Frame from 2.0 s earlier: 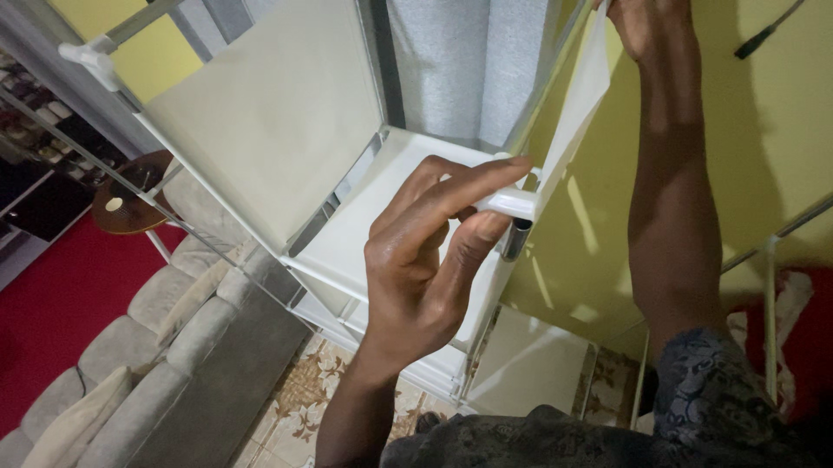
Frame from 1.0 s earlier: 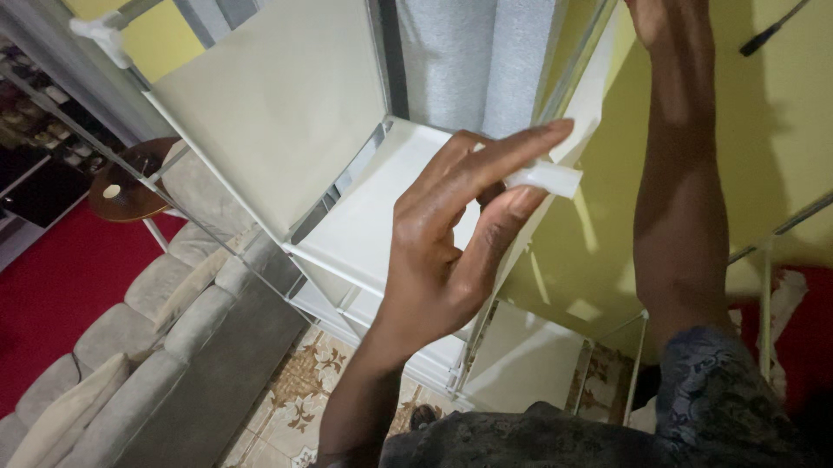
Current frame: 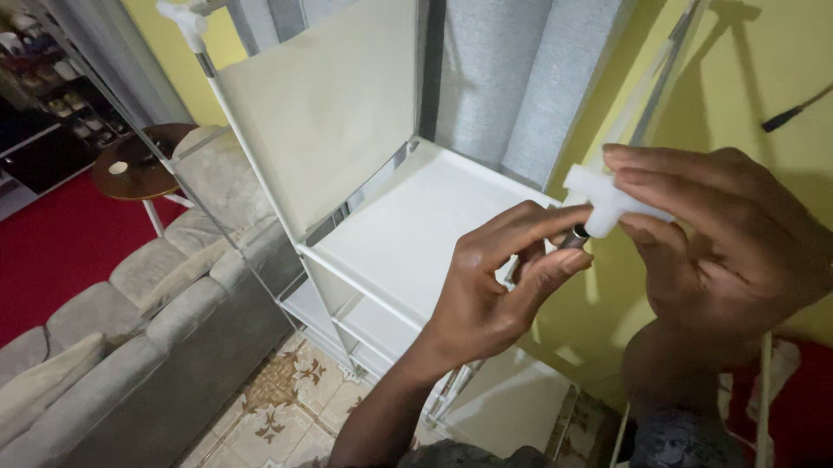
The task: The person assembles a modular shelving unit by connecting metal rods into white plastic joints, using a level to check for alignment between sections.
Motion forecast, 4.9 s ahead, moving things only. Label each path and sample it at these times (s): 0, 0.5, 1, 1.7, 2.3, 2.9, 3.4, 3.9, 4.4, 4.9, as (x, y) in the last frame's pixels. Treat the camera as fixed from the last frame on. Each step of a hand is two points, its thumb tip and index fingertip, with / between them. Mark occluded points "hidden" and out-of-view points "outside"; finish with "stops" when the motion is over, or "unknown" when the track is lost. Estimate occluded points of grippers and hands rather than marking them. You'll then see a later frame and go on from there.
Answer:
white plastic cross joint: (607, 198) (590, 199) (597, 198) (569, 201) (572, 199) (576, 203) (582, 206) hidden hidden hidden
left hand: (587, 262)/(590, 211) (581, 259)/(586, 225) (583, 255)/(587, 217) (571, 248)/(571, 221) (561, 243)/(553, 221) (560, 255)/(557, 219) (497, 318)/(474, 272) outside/(453, 453) outside outside
right hand: (608, 215)/(632, 177) (597, 208)/(621, 173) (607, 215)/(626, 180) (584, 203)/(597, 189) (569, 229)/(589, 184) (569, 259)/(608, 188) (520, 284)/(515, 208) outside (312, 463)/(322, 457) outside

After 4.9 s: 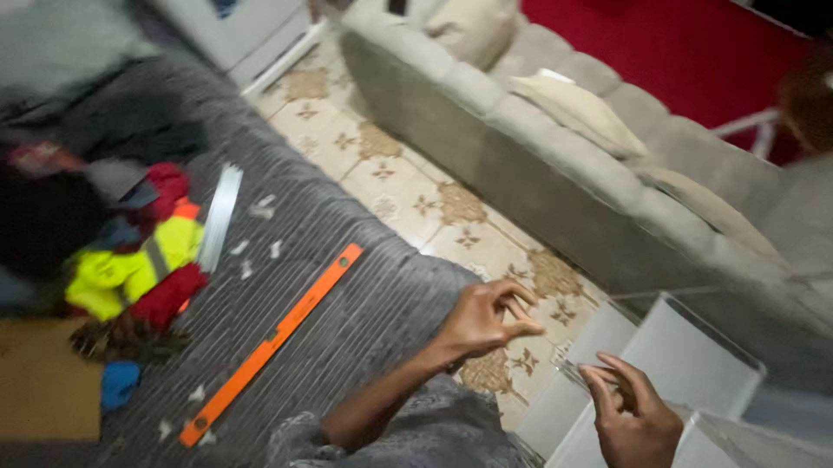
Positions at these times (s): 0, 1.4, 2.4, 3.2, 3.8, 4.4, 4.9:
orange spirit level: (272, 344) (272, 344) (272, 344) (272, 344) (303, 285) (269, 335) (270, 296)
left hand: (534, 322)/(529, 303) (601, 185)/(576, 164) (423, 174)/(416, 182) (400, 198)/(411, 173) (341, 239)/(352, 251) (345, 245)/(352, 249) (385, 218)/(390, 227)
right hand: (590, 372)/(602, 357) (618, 151)/(613, 150) (479, 109)/(471, 109) (437, 117)/(431, 119) (373, 143)/(335, 159) (353, 167)/(338, 182) (359, 194)/(346, 211)

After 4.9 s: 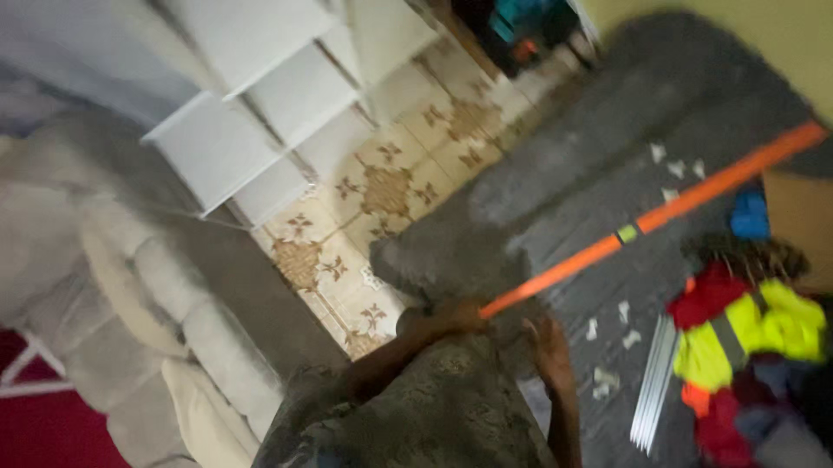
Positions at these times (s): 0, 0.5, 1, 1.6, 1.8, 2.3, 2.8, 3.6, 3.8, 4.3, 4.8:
orange spirit level: (631, 233) (616, 285) (387, 286) (302, 237) (283, 206) (291, 36) outside outside outside hidden hidden
left hand: (489, 312)/(483, 303) (468, 407)/(462, 374) (351, 411)/(352, 355) (148, 297)/(158, 273) (119, 268)/(133, 246) outside/(18, 61) outside outside outside outside outside
right hand: (526, 332)/(539, 317) (507, 368)/(517, 353) (440, 339)/(449, 327) (362, 259)/(381, 245) (322, 216)/(339, 213) (294, 20)/(297, 28) outside unknown

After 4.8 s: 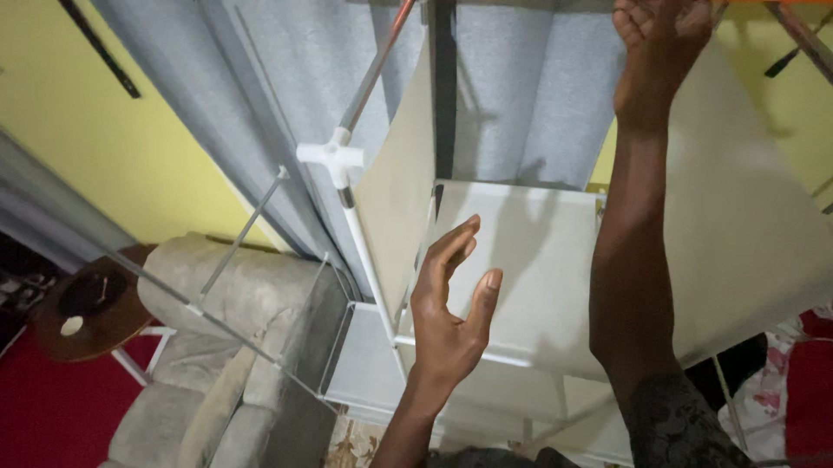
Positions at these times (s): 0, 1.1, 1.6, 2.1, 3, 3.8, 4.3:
left hand: (495, 271)/(470, 228) (476, 244)/(455, 206) (479, 247)/(458, 207) (485, 243)/(468, 205) (483, 241)/(463, 202) (482, 240)/(462, 202) (491, 247)/(468, 202)
right hand: outside outside outside/(658, 7) outside/(653, 16) outside/(654, 5) outside/(658, 13) (670, 7)/(669, 21)

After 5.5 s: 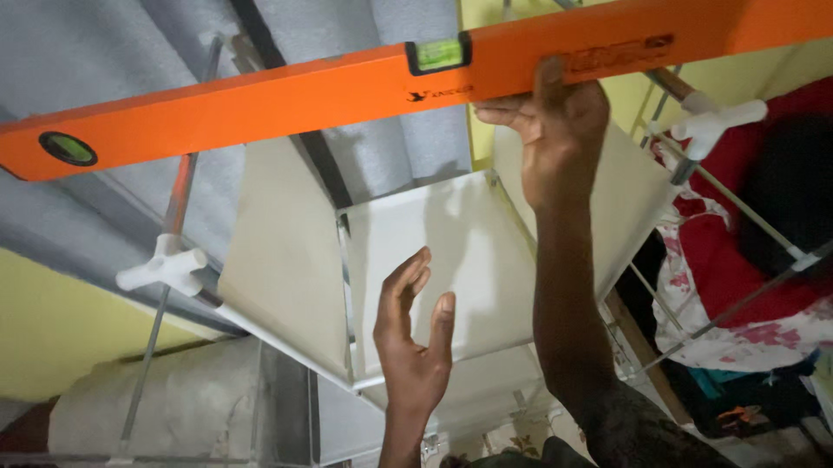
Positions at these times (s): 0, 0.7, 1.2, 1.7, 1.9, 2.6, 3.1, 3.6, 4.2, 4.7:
orange spirit level: (440, 73) (487, 83) (486, 82) (484, 85) (484, 83) (493, 76) (503, 75) (467, 62) outside outside
left hand: (449, 294)/(422, 257) (457, 298)/(426, 258) (463, 294)/(432, 255) (470, 297)/(438, 258) (467, 299)/(436, 259) (459, 315)/(426, 268) (431, 313)/(399, 273) (389, 329)/(368, 290) (475, 356)/(470, 303) (525, 436)/(532, 393)
right hand: (552, 68)/(525, 63) (577, 108)/(562, 79) (594, 98)/(574, 77) (590, 92)/(565, 76) (592, 88)/(568, 74) (567, 137)/(535, 109) (542, 116)/(523, 102) (470, 95)/(440, 101) outside outside

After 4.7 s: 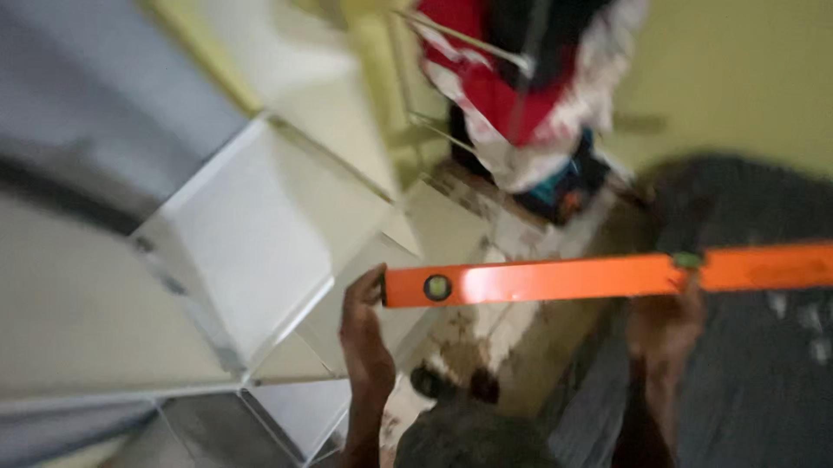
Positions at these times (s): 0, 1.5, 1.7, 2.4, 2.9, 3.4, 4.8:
orange spirit level: (683, 272) outside outside outside outside outside outside
left hand: (369, 306)/(369, 272) outside outside outside outside outside outside
right hand: (696, 280)/(675, 270) outside outside outside outside outside outside

